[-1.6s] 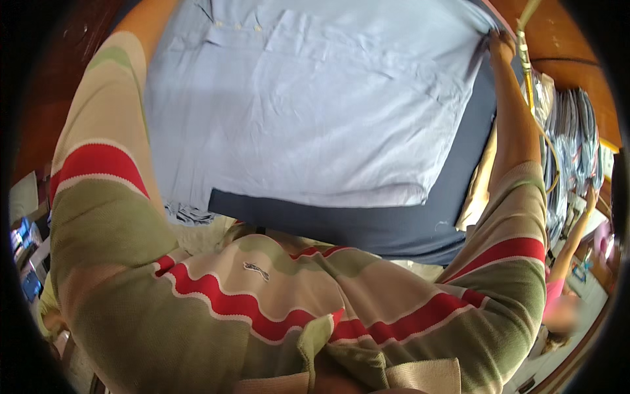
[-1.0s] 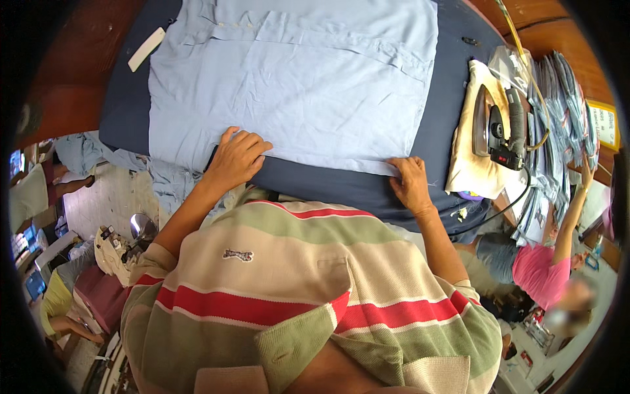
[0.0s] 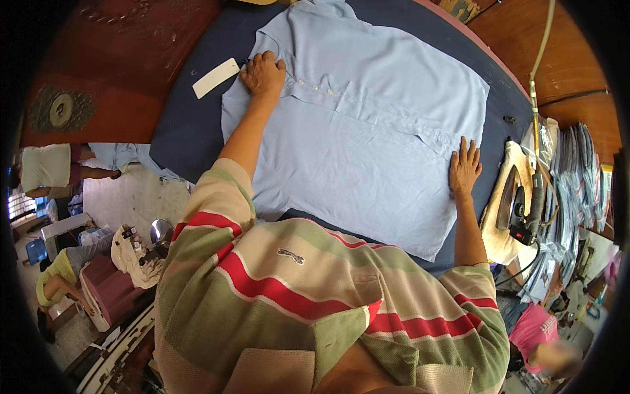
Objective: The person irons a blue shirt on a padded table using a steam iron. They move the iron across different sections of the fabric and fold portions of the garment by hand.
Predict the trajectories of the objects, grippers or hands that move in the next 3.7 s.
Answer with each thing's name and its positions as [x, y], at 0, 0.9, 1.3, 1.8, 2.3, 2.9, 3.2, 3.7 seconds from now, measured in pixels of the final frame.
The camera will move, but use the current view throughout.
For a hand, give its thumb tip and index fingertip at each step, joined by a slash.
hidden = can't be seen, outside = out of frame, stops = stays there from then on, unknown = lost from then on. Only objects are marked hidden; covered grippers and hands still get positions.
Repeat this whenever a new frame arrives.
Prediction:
light blue buttoned shirt: [356, 120] [357, 124] [337, 139] [335, 131] [330, 106] [317, 155] [310, 153] [314, 122]
steam iron: [521, 205] [521, 205] [521, 205] [519, 203] [327, 172] [245, 145] [242, 136] [292, 186]
left hand: [280, 61]/[270, 57] [284, 83]/[280, 60] [214, 104]/[198, 94] [226, 105]/[217, 95] [226, 98]/[217, 96] [227, 150]/[226, 157] [223, 163]/[223, 166] [223, 162]/[216, 160]
right hand: [454, 153]/[464, 138] [455, 154]/[465, 137] [533, 175]/[552, 173] [521, 182]/[529, 171] [322, 149]/[336, 130] [216, 135]/[232, 110] [207, 130]/[223, 104] [273, 168]/[280, 146]

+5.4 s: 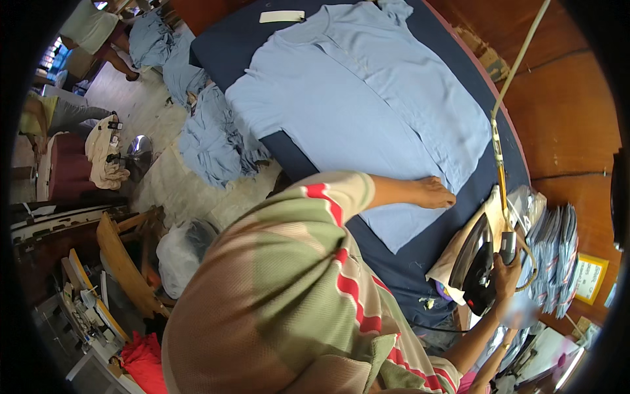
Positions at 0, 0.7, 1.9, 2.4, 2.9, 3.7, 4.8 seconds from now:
light blue buttoned shirt: [374, 106] [318, 89] [312, 88] [313, 56] [347, 133] stops
steam iron: [482, 268] [295, 59] [278, 68] [313, 115] [370, 147] [338, 110] [407, 161]
left hand: [445, 202]/[449, 200] [263, 71]/[257, 70] [246, 78]/[244, 82] [267, 79]/[266, 68] [319, 136]/[314, 105] [282, 60]/[282, 45] [357, 260]/[377, 253]
right hand: [498, 253]/[509, 243] [283, 39]/[297, 29] [255, 48]/[276, 42] [298, 94]/[320, 94] [364, 119]/[381, 125] [311, 83]/[328, 79] [399, 131]/[414, 133]

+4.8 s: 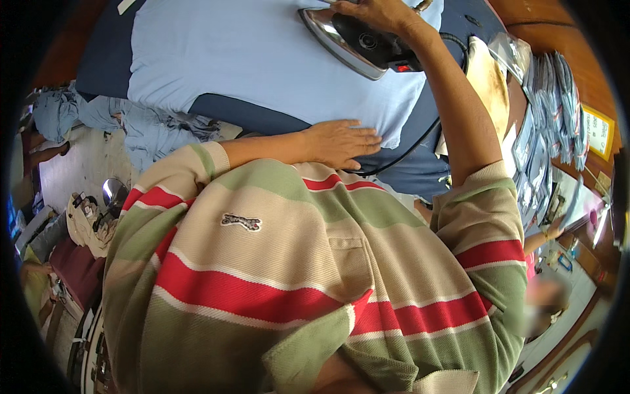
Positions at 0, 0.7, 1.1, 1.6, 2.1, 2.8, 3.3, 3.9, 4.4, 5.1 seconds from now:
light blue buttoned shirt: [285, 34] [217, 36] [253, 20] [283, 20] [295, 28] stops
steam iron: [359, 41] [272, 58] [234, 87] [387, 59] [407, 126] [410, 79] [410, 84] [429, 100] [358, 57] [325, 50]
left hand: [356, 168]/[374, 151] [195, 96]/[195, 89] [195, 98]/[192, 97] [192, 92]/[187, 82] [253, 71]/[252, 42] [320, 127]/[344, 103] [361, 182]/[382, 170] [347, 160]/[367, 143] [366, 180]/[386, 163] [257, 111]/[263, 102]
right hand: [333, 14]/[353, 9] [241, 35]/[262, 17] [215, 75]/[228, 54] [375, 27]/[388, 17] [422, 96]/[433, 98] [415, 45]/[427, 46] [415, 49]/[430, 50] [442, 69]/[450, 71] [345, 27]/[360, 22] [306, 25]/[319, 12]

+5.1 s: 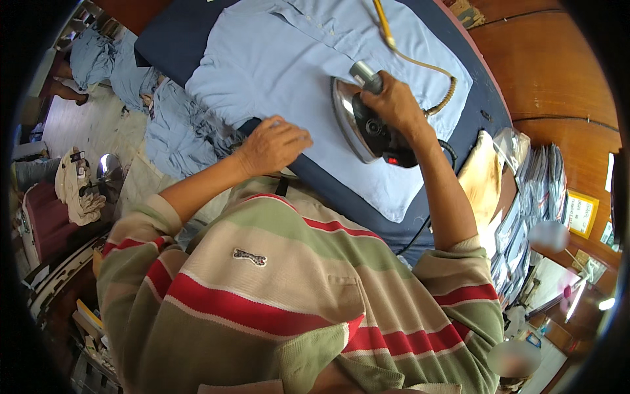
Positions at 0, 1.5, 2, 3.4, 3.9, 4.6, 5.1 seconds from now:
light blue buttoned shirt: [325, 69] [336, 75] [336, 75] [335, 70] [338, 69] [311, 39] [295, 29]
steam iron: [372, 120] [486, 188] [486, 188] [486, 188] [479, 192] [398, 10] outside
left hand: [299, 152]/[306, 146] [225, 18]/[217, 20] [280, 6]/[271, 2] [279, 17]/[284, 2] outside [226, 10]/[216, 5] [225, 21]/[221, 18]
right hand: [364, 94]/[375, 85] [454, 120]/[468, 116] [421, 115]/[436, 105] [470, 141]/[489, 135] [491, 181]/[491, 191] [425, 23]/[442, 16] outside

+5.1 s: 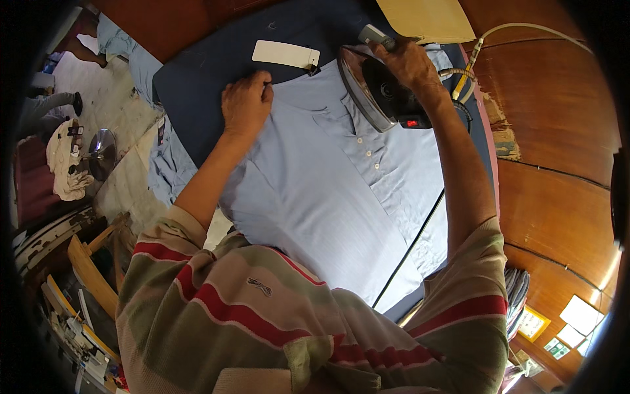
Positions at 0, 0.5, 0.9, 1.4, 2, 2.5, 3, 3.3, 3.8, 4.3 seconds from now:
steam iron: [382, 87] [376, 86] [360, 99] [361, 99] [399, 111] [353, 100] [339, 102] [337, 101] [401, 158] [385, 96]
white and navy hang tag: [285, 54] [289, 55] [271, 48] [268, 47] [287, 35] [277, 34] stops
left hand: [271, 90]/[267, 81] [263, 60]/[278, 47] [242, 51]/[261, 38] [257, 44]/[258, 47] [261, 28]/[277, 23] [255, 35]/[266, 24] [265, 80]/[258, 82] [266, 79]/[259, 82] [286, 90]/[283, 76] [276, 86]/[271, 74]
right hand: [370, 48]/[388, 48] [368, 55]/[384, 51] [358, 89]/[373, 70] [362, 87]/[374, 71] [397, 99]/[407, 84] [342, 86]/[352, 60] [328, 84]/[343, 61] [330, 82]/[345, 62] [409, 127]/[422, 127] [378, 64]/[393, 56]

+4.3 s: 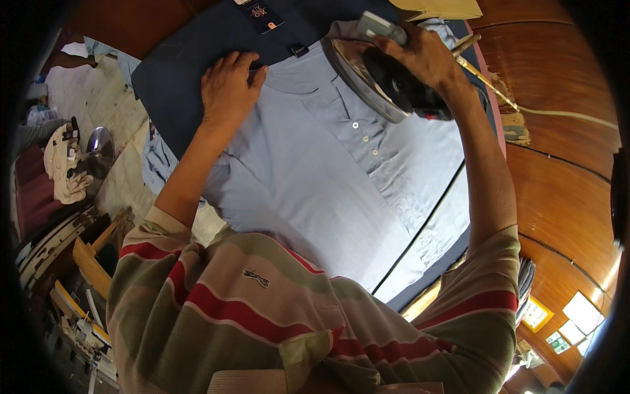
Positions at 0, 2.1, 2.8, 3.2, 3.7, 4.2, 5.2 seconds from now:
steam iron: [382, 77] [397, 109] [416, 159] [439, 213] [452, 227] [407, 191] [394, 114]
left hand: [262, 70]/[256, 57] [276, 51]/[274, 40] [363, 86]/[373, 64] [354, 87]/[366, 71] [349, 100]/[361, 92] [335, 92]/[353, 72] [394, 201]/[399, 199]
right hand: [375, 40]/[392, 31] [390, 79]/[406, 66] [419, 165]/[426, 143] [445, 222]/[451, 202] [462, 221]/[469, 218] [415, 175]/[427, 176] [398, 92]/[412, 70]

